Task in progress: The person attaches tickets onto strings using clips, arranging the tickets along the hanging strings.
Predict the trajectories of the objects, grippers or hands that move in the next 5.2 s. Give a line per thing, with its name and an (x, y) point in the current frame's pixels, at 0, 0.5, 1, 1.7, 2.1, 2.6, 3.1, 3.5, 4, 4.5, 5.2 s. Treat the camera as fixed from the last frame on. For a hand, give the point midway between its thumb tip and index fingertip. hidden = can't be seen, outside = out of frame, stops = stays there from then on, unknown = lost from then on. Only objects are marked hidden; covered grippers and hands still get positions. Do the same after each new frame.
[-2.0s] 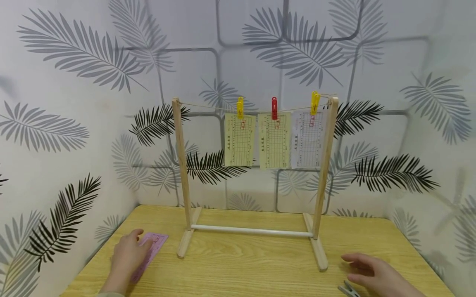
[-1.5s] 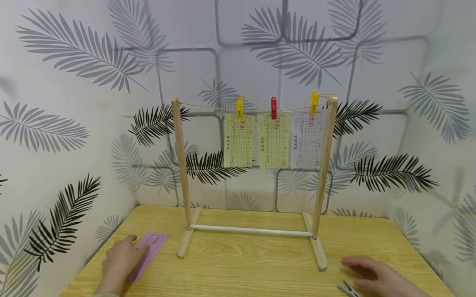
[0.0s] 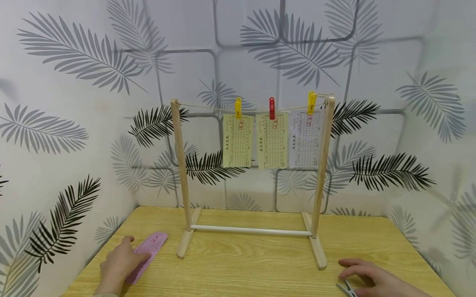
pink paper ticket: (147, 254) (144, 255) (145, 253) (148, 247) (150, 244) (153, 240) (154, 233) (156, 227) (157, 224) (162, 220) (173, 212)
gray clothespin: (347, 289) (347, 289) (345, 287) (344, 286) (345, 287) (342, 278) (343, 270) (342, 265) (340, 259) (336, 251) (320, 229)
left hand: (151, 240) (146, 239) (146, 238) (146, 231) (148, 227) (150, 225) (152, 219) (154, 213) (156, 210) (161, 207) (171, 198)
right hand: (340, 272) (342, 273) (344, 273) (339, 270) (342, 270) (342, 267) (340, 259) (339, 253) (336, 245) (333, 236) (316, 216)

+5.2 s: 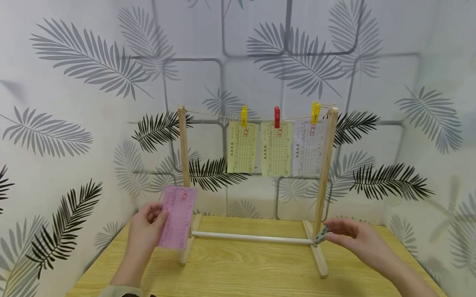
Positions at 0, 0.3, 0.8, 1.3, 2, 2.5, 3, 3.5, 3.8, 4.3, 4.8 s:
pink paper ticket: (176, 218) (182, 213) (188, 204) (198, 192) (203, 178) (208, 171) (208, 165) (209, 161) (209, 159) (210, 157) (212, 152)
gray clothespin: (322, 236) (314, 225) (299, 202) (283, 178) (269, 154) (251, 134) (232, 116) (222, 112) (220, 110) (218, 110) (214, 111)
left hand: (174, 204) (179, 199) (185, 191) (192, 180) (197, 168) (200, 162) (201, 157) (202, 154) (202, 152) (203, 151) (205, 146)
right hand: (319, 223) (311, 214) (297, 194) (284, 172) (271, 148) (254, 130) (235, 112) (224, 107) (221, 106) (218, 106) (214, 108)

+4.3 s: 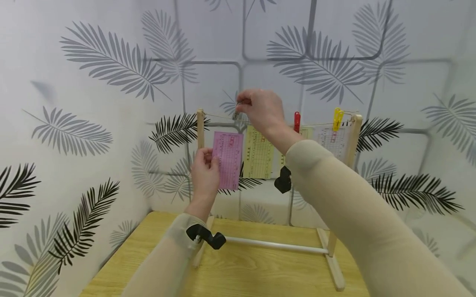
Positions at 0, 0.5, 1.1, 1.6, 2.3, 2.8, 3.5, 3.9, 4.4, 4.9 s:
pink paper ticket: (227, 160) (230, 155) (230, 152) stops
left hand: (219, 153) (221, 149) (221, 146) (221, 145) (220, 144) (219, 147) (219, 154) (221, 159) (228, 169) (244, 189)
right hand: (236, 110) (233, 111) (232, 113) (232, 114) (232, 115) (233, 116) (245, 123) (260, 134) (272, 162) (288, 192)

